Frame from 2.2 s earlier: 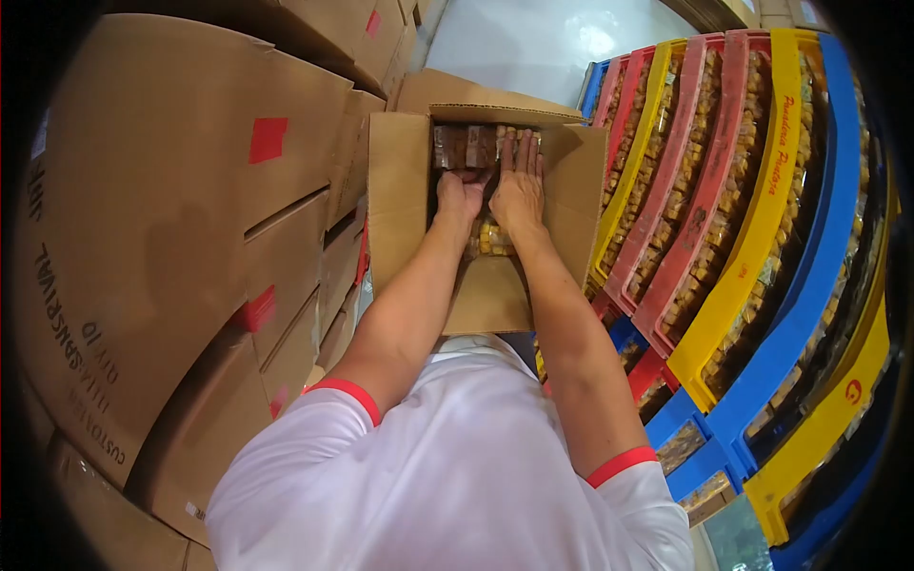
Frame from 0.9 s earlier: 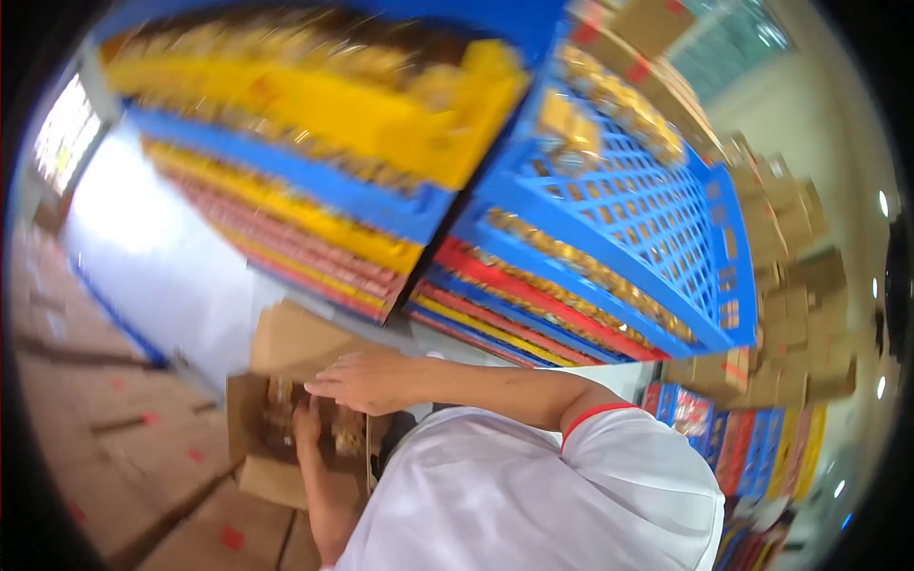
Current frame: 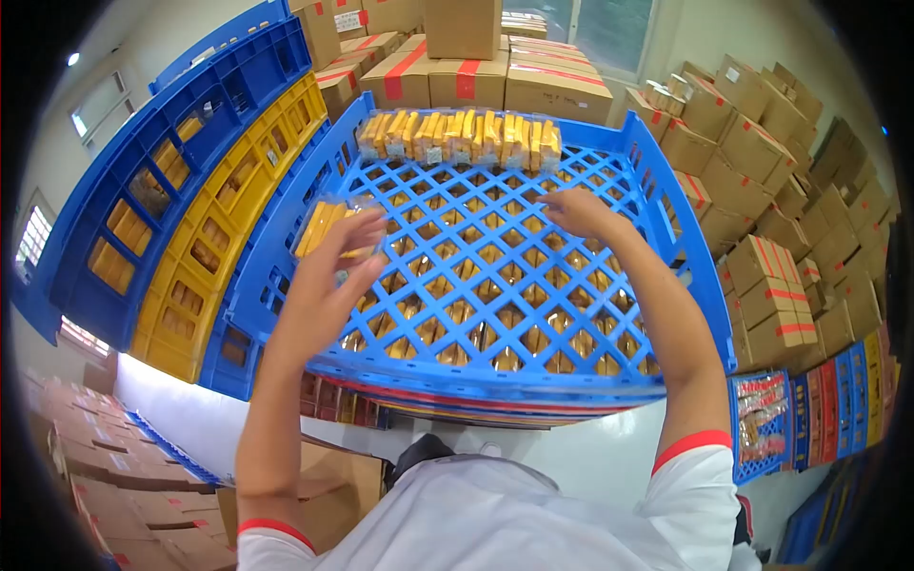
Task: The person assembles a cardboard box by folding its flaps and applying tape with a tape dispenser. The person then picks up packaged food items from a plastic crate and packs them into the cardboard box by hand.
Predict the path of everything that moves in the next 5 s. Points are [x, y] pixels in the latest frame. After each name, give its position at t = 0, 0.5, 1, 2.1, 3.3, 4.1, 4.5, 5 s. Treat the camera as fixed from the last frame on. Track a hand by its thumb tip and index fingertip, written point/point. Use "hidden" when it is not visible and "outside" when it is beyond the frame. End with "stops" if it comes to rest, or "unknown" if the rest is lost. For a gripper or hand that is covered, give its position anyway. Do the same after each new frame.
clear packet of yellow biscuit sticks: [483, 137] [483, 137] [502, 153] [245, 179] [476, 281] [418, 272] [439, 289] [279, 386]
clear packet of yellow biscuit sticks: [514, 141] [514, 141] [532, 156] [348, 140] [520, 289] [533, 314] [527, 326] [565, 333]
clear packet of yellow biscuit sticks: [544, 146] [544, 146] [561, 154] [442, 111] [558, 299] [569, 315] [545, 342] [545, 342]
left hand: [380, 261]/[380, 215] [492, 136]/[487, 144] [494, 127]/[499, 144] [314, 235]/[224, 215] [486, 277]/[449, 248] [412, 268]/[388, 215] [436, 316]/[408, 255] [233, 442]/[224, 380]
right hand: [549, 218]/[540, 202] [564, 143]/[579, 142] [580, 130]/[573, 151] [453, 191]/[501, 79] [554, 243]/[561, 257] [505, 286]/[495, 253] [497, 319]/[494, 287] [541, 334]/[518, 285]

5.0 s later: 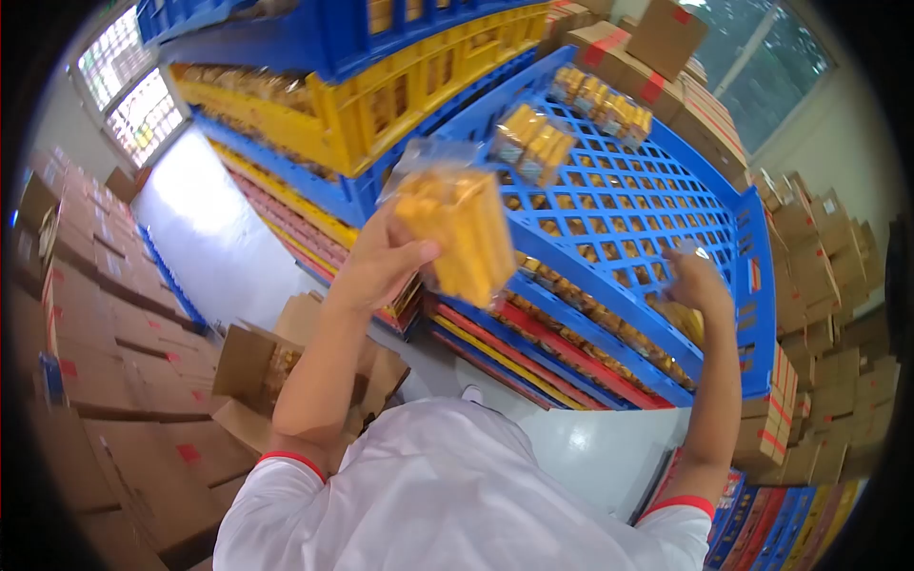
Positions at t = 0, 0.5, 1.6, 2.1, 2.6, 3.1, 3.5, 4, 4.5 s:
clear packet of yellow biscuit sticks: [454, 228] [251, 321] [257, 366] [274, 360] [305, 369] [312, 366] hidden hidden hidden
clear packet of yellow biscuit sticks: [677, 308] [683, 271] [271, 368] [280, 374] [294, 390] [298, 388] [274, 371] [279, 367] [278, 359]
left hand: [441, 246]/[444, 184] [253, 327]/[237, 302] [258, 381]/[252, 356] [275, 360]/[274, 348] [293, 367]/[301, 382] [310, 370]/[303, 364] [282, 370]/[280, 369] [265, 369]/[267, 370] [260, 359]/[260, 360]
right hand: [669, 298]/[667, 254] [682, 317]/[677, 296] [271, 356]/[262, 344] [287, 364]/[284, 353] [303, 388]/[302, 381] [306, 385]/[311, 384] [288, 387]/[298, 385] [302, 382]/[308, 383] [299, 367]/[304, 368]

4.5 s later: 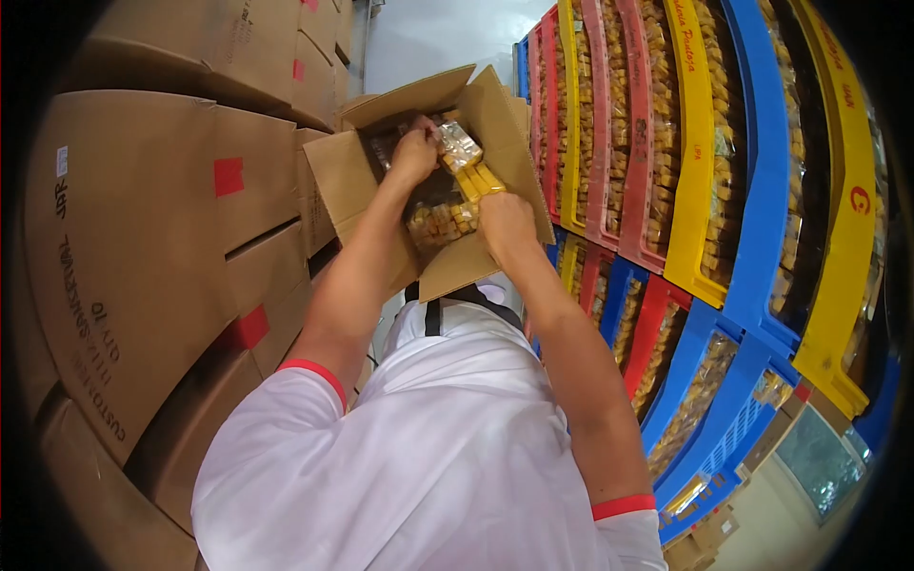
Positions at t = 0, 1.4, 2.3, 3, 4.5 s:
clear packet of yellow biscuit sticks: [471, 171] [466, 167] [449, 152] [458, 162] [480, 186]
left hand: [440, 134]/[437, 132] [454, 183]/[438, 171] [428, 154]/[458, 158] [484, 188]/[446, 170] [477, 160]/[448, 170]
right hand: [487, 214]/[489, 217] [470, 187]/[472, 191] [445, 133]/[435, 122] [464, 149]/[462, 148] [522, 158]/[523, 147]

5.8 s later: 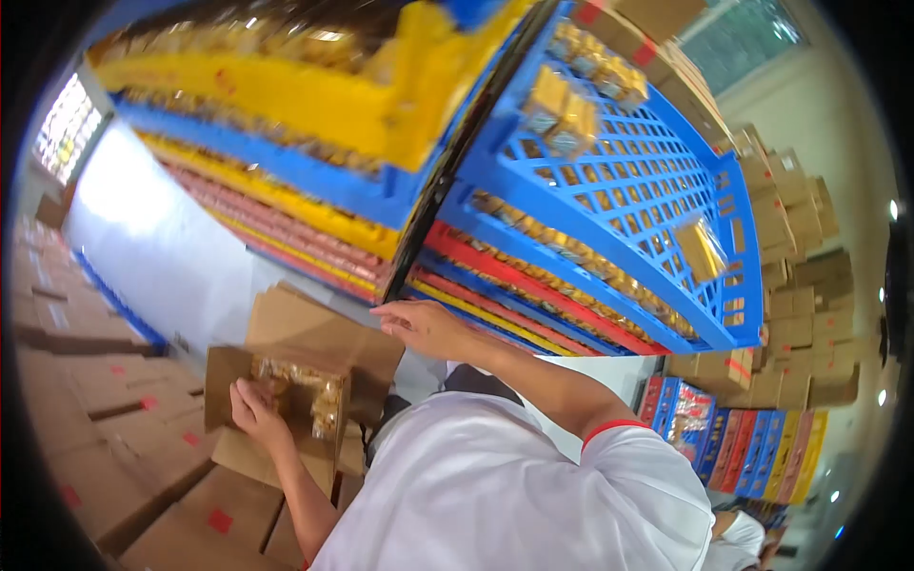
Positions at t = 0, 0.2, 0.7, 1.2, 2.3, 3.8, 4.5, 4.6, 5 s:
clear packet of yellow biscuit sticks: [700, 250] [700, 250] [700, 250] [700, 250] [701, 190] [269, 449] [305, 410] [307, 411] [320, 410]
clear packet of yellow biscuit sticks: [628, 87] [628, 87] [628, 87] [628, 87] [660, 164] [211, 436] [271, 416] [272, 419] [280, 424]
left hand: [241, 376]/[260, 391] [303, 355]/[304, 344] [650, 199]/[644, 172] [658, 84]/[654, 64] [685, 176]/[693, 148] [289, 480]/[219, 473] [307, 414]/[271, 426] [311, 415]/[278, 430] [300, 418]/[309, 428]
right hand: [389, 330]/[377, 312] [486, 316]/[466, 288] [731, 144]/[723, 132] [705, 214]/[697, 178] [699, 164]/[708, 169] [216, 447]/[188, 443] [267, 414]/[266, 408] [269, 426]/[270, 413] [267, 428]/[270, 417]

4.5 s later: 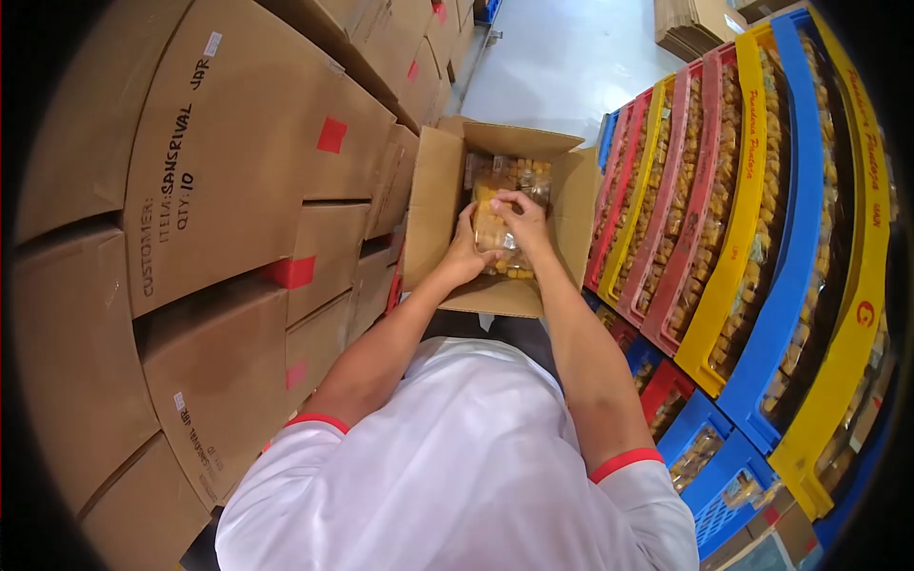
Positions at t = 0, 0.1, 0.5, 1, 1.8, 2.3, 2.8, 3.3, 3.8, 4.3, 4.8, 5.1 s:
open cardboard box: [503, 217] [503, 217] [503, 217] [503, 217] [503, 217] [503, 217] [503, 217] [489, 235] stops
clear packet of yellow biscuit sticks: [494, 236] [492, 236] [493, 250] [487, 249] [478, 242] [483, 246] [464, 240] [478, 241] [476, 240] [471, 239] [472, 245] [467, 247]
clear packet of yellow biscuit sticks: [493, 204] [490, 204] [482, 214] [473, 200] [467, 198] [459, 214] stops
left hand: [505, 255]/[475, 200] [500, 255]/[469, 206] [496, 242]/[471, 238] [476, 249]/[484, 255] [464, 246]/[463, 238] [481, 291]/[476, 293] [424, 221]/[409, 185] [416, 242]/[391, 220] [490, 276]/[486, 281] [483, 265]/[478, 258] [476, 268]/[468, 264] [466, 271]/[459, 270]
right hand: [495, 199]/[498, 193] [479, 201]/[490, 197] [476, 199]/[483, 195] [453, 178]/[475, 191] [470, 200]/[491, 197] [484, 225]/[493, 228] [463, 238]/[483, 225] [472, 254]/[496, 225] [475, 246]/[493, 221] [477, 243]/[494, 218] [480, 247]/[489, 222] [475, 251]/[485, 224]

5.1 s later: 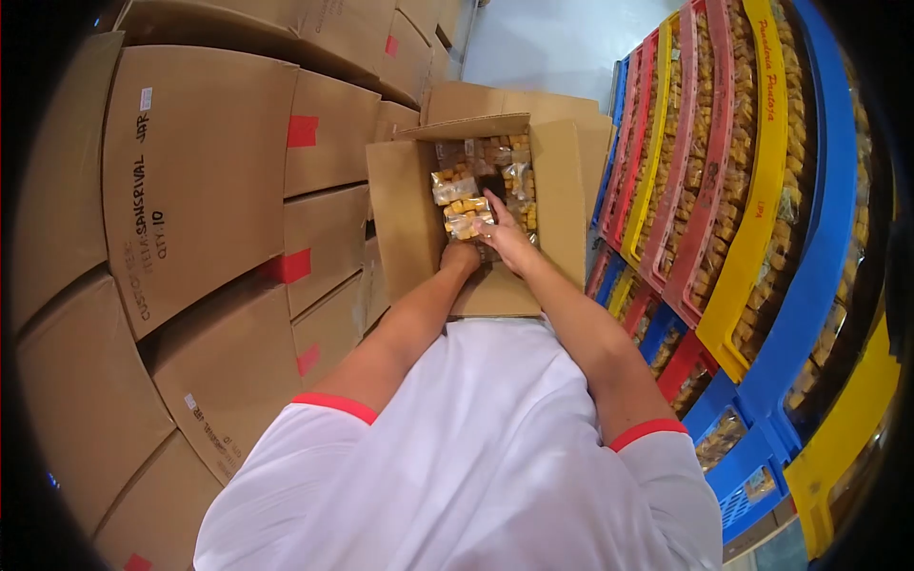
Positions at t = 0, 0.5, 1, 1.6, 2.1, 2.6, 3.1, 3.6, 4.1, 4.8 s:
open cardboard box: [481, 207] [481, 207] [481, 207] [468, 218] [471, 220] [482, 225] [466, 222] [470, 225] [476, 221] [480, 216]
clear packet of yellow biscuit sticks: [467, 217] [462, 215] [449, 222] [462, 227] [468, 233] stops
left hand: [474, 241]/[469, 240] [472, 241]/[464, 239] [428, 255]/[426, 235] [390, 236]/[397, 229] [373, 238]/[399, 232] [401, 218]/[430, 223] [371, 225]/[404, 217] [412, 246]/[415, 240] [411, 241]/[415, 237] [416, 226]/[418, 216]
right hand: [472, 221]/[483, 191] [469, 221]/[477, 190] [448, 226]/[469, 199] [447, 230]/[464, 213] [449, 231]/[487, 213] [448, 209]/[481, 209] [459, 218]/[466, 190] [445, 222]/[440, 192] [451, 219]/[442, 187] [456, 210]/[455, 178]

